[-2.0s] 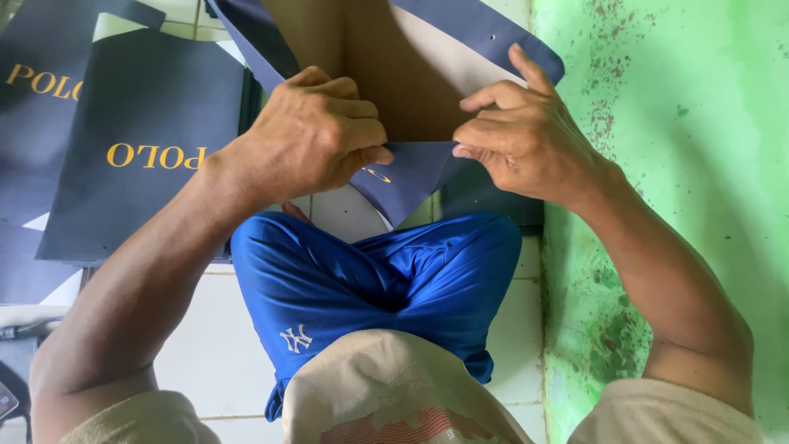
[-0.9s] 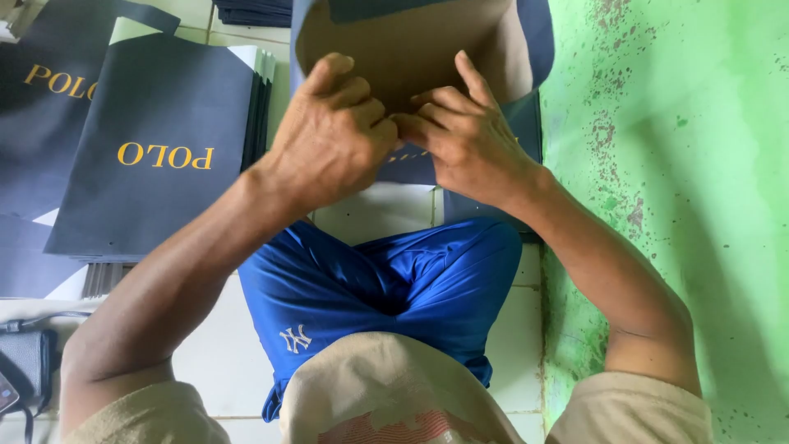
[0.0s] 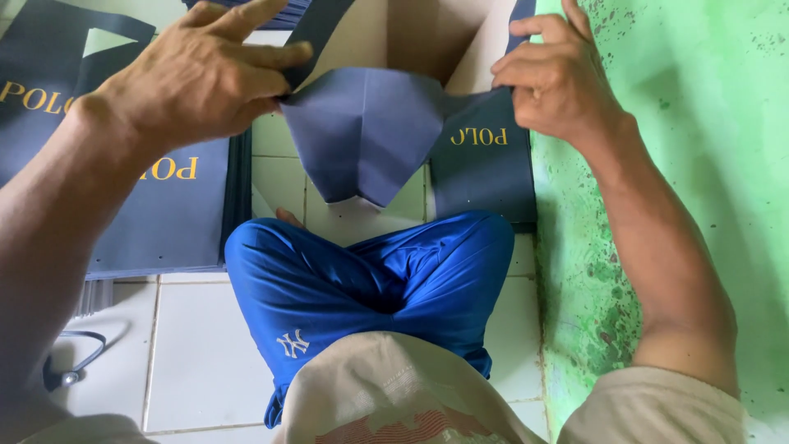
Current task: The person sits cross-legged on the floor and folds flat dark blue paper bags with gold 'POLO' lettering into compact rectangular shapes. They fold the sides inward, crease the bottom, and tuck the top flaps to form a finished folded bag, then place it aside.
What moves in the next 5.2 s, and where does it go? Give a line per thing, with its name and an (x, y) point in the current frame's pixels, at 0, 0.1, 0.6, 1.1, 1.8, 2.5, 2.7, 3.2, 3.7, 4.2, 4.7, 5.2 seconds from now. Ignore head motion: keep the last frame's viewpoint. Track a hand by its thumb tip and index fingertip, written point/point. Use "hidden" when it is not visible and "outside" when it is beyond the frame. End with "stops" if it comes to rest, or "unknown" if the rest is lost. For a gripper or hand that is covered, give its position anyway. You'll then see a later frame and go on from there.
dark blue POLO paper bag: (388, 80) (389, 85) (368, 104) (360, 112) (359, 113) (356, 121) (360, 122) (355, 126) (353, 115) (350, 120) (342, 107) (324, 105)
left hand: (275, 113)/(287, 94) (276, 126)/(276, 107) (304, 138)/(267, 141) (345, 186)/(297, 168) (346, 176)/(299, 160) (334, 172)/(289, 168) (336, 173)/(302, 160) (344, 189)/(303, 183) (385, 172)/(351, 176) (362, 170)/(315, 183) (380, 157)/(346, 182) (369, 165)/(350, 168)
right hand: (524, 74)/(498, 88) (527, 67)/(503, 80) (439, 152)/(441, 86) (445, 142)/(434, 103) (448, 157)/(463, 119) (446, 158)/(459, 149) (446, 159)/(450, 156) (445, 172)/(448, 157) (387, 174)/(400, 170) (425, 165)/(438, 163) (385, 174)/(399, 171) (419, 169)/(430, 159)

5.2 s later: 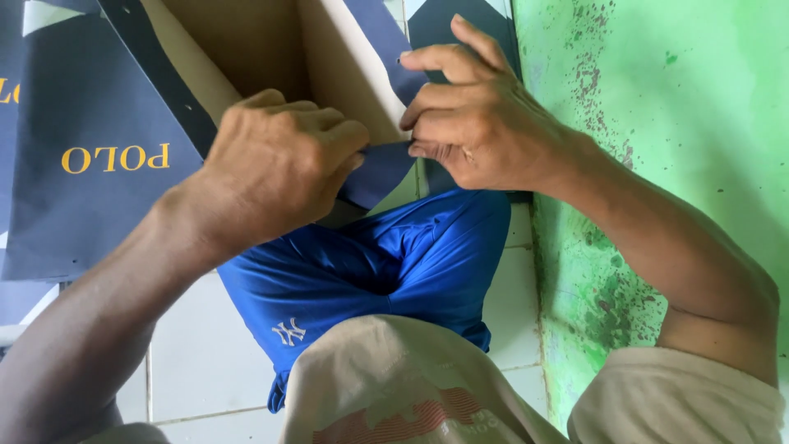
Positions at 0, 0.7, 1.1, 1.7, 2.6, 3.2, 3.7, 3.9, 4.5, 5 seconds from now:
dark blue POLO paper bag: (296, 80) (287, 82) (288, 82) (333, 93) (343, 80) (344, 80) (335, 85) (333, 86) (341, 63) (366, 76)
left hand: (352, 147)/(331, 151) (382, 145)/(357, 156) (400, 138)/(366, 150) (307, 157)/(261, 169) (358, 148)/(324, 145) (308, 140)/(283, 113) (288, 142)/(264, 88) (260, 144)/(255, 103) (286, 159)/(291, 106) (300, 167)/(305, 123)
right hand: (409, 148)/(420, 136) (397, 146)/(398, 140) (389, 141)/(403, 145) (447, 91)/(445, 92) (359, 133)/(390, 139) (432, 114)/(453, 113) (384, 140)/(401, 132) (382, 144)/(380, 116) (351, 135)/(345, 153) (302, 158)/(310, 100)

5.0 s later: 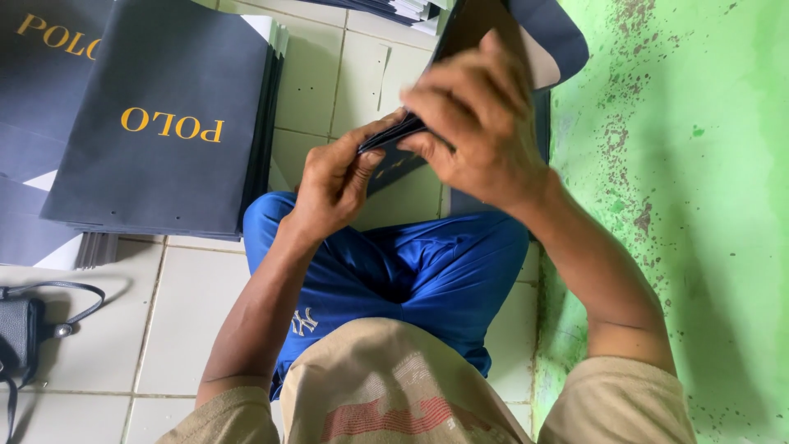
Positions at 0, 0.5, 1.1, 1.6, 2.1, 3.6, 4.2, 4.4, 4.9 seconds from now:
dark blue POLO paper bag: (462, 86) (451, 142) (453, 133) (465, 136) (474, 132) (483, 133) (482, 138) (462, 134) (458, 106)
left hand: (379, 155)/(390, 118) (367, 105)/(371, 95) (381, 85)/(371, 82) (384, 76)/(384, 79) (390, 72)/(384, 83) (369, 96)/(366, 89) (397, 84)/(389, 76) (380, 77)/(374, 62) outside
right hand: (394, 145)/(410, 97) (404, 99)/(423, 98) (399, 69)/(420, 89) (420, 69)/(431, 93) (423, 79)/(446, 97) (367, 98)/(400, 85) (420, 101)/(441, 96) (466, 99)/(489, 91) (495, 73)/(528, 86)

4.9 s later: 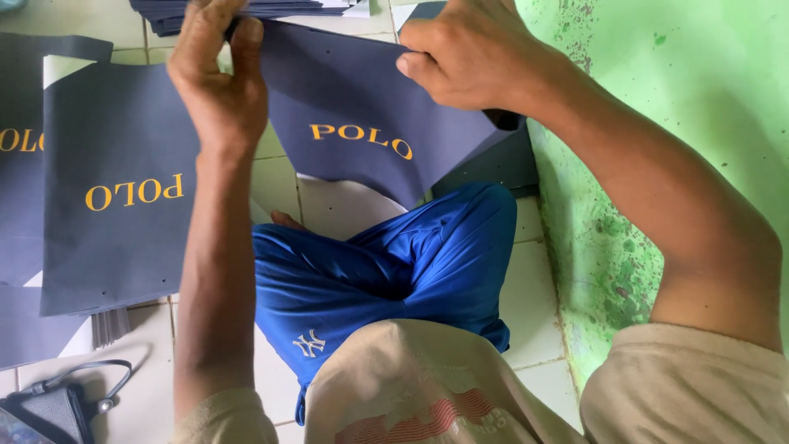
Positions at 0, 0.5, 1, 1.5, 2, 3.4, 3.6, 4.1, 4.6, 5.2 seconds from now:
dark blue POLO paper bag: (376, 105) (385, 81) (385, 99) (389, 120) (382, 117) (359, 124) (358, 126) (356, 127) (366, 115) (356, 96)
left hand: (254, 18)/outside (415, 172)/(387, 106) (392, 170)/(382, 117) (334, 130)/(341, 107) (334, 118)/(330, 102) (312, 174)/(304, 165) (322, 179)/(308, 167) (334, 169)/(322, 165) (368, 161)/(357, 152) (378, 180)/(348, 119)
right hand: (407, 56)/(446, 60) (390, 24)/(419, 24) (395, 39)/(390, 27) (383, 45)/(381, 36) (401, 55)/(406, 73) (427, 147)/(425, 153) (427, 144)/(427, 154) (392, 154)/(407, 150) (383, 129)/(393, 133) (341, 187)/(365, 117)

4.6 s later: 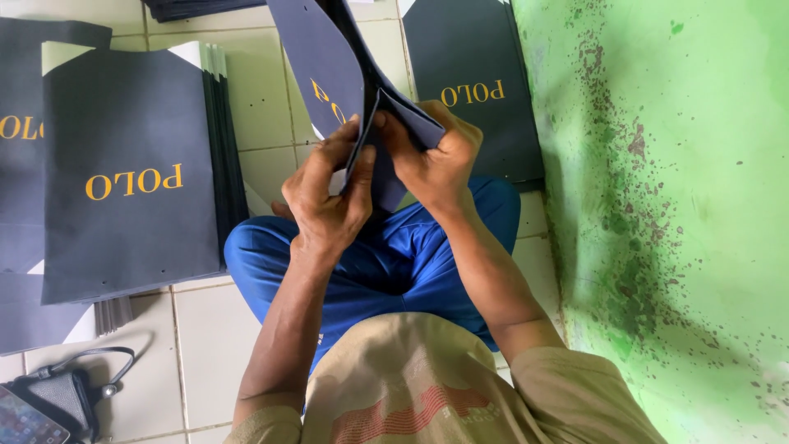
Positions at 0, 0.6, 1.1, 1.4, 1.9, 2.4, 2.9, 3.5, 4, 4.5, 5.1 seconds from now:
dark blue POLO paper bag: (364, 99) (353, 78) (389, 106) (366, 110) (357, 99) (385, 112) (391, 110) (395, 95) (398, 90) (405, 75) (406, 117)
left hand: (366, 147)/(354, 138) (376, 167)/(345, 102) (290, 97)/(317, 79) (255, 84)/(298, 66) (278, 114)/(304, 76) (295, 119)/(329, 89) (315, 124)/(349, 95) (338, 136)/(348, 82) (352, 137)/(357, 81) (367, 148)/(371, 76) (340, 146)/(355, 104)
right hand: (382, 114)/(393, 118) (339, 174)/(362, 100) (359, 87)/(348, 20) (369, 50)/(352, 38) (448, 50)/(418, 57) (409, 93)/(412, 53) (396, 75)/(407, 83) (391, 93)/(390, 64) (411, 150)/(391, 88) (396, 125)/(381, 105) (379, 130)/(366, 88)

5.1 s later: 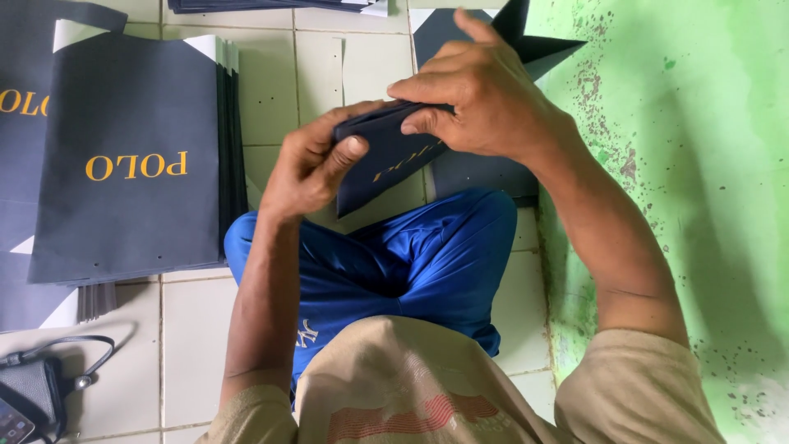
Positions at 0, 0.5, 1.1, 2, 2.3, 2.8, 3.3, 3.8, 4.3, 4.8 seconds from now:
dark blue POLO paper bag: (425, 123) (424, 128) (434, 132) (441, 135) (420, 138) (398, 136) (395, 126) (403, 138) (408, 139) (370, 114)
left hand: (364, 143)/(379, 107) (351, 118)/(349, 110) (361, 125)/(360, 134) (358, 123)/(350, 134) (345, 108)/(336, 113) (320, 86)/(306, 73) (299, 70)/(275, 79) (384, 95)/(347, 83) (396, 115)/(329, 105) (284, 99)/(239, 72)
right hand: (397, 134)/(389, 94) (372, 100)/(387, 93) (359, 104)/(394, 111) (332, 90)/(369, 119) (354, 97)/(393, 98) (432, 92)/(468, 88) (517, 84)/(548, 92) (443, 93)/(476, 100) (430, 118)/(481, 106) (518, 107)/(534, 108)

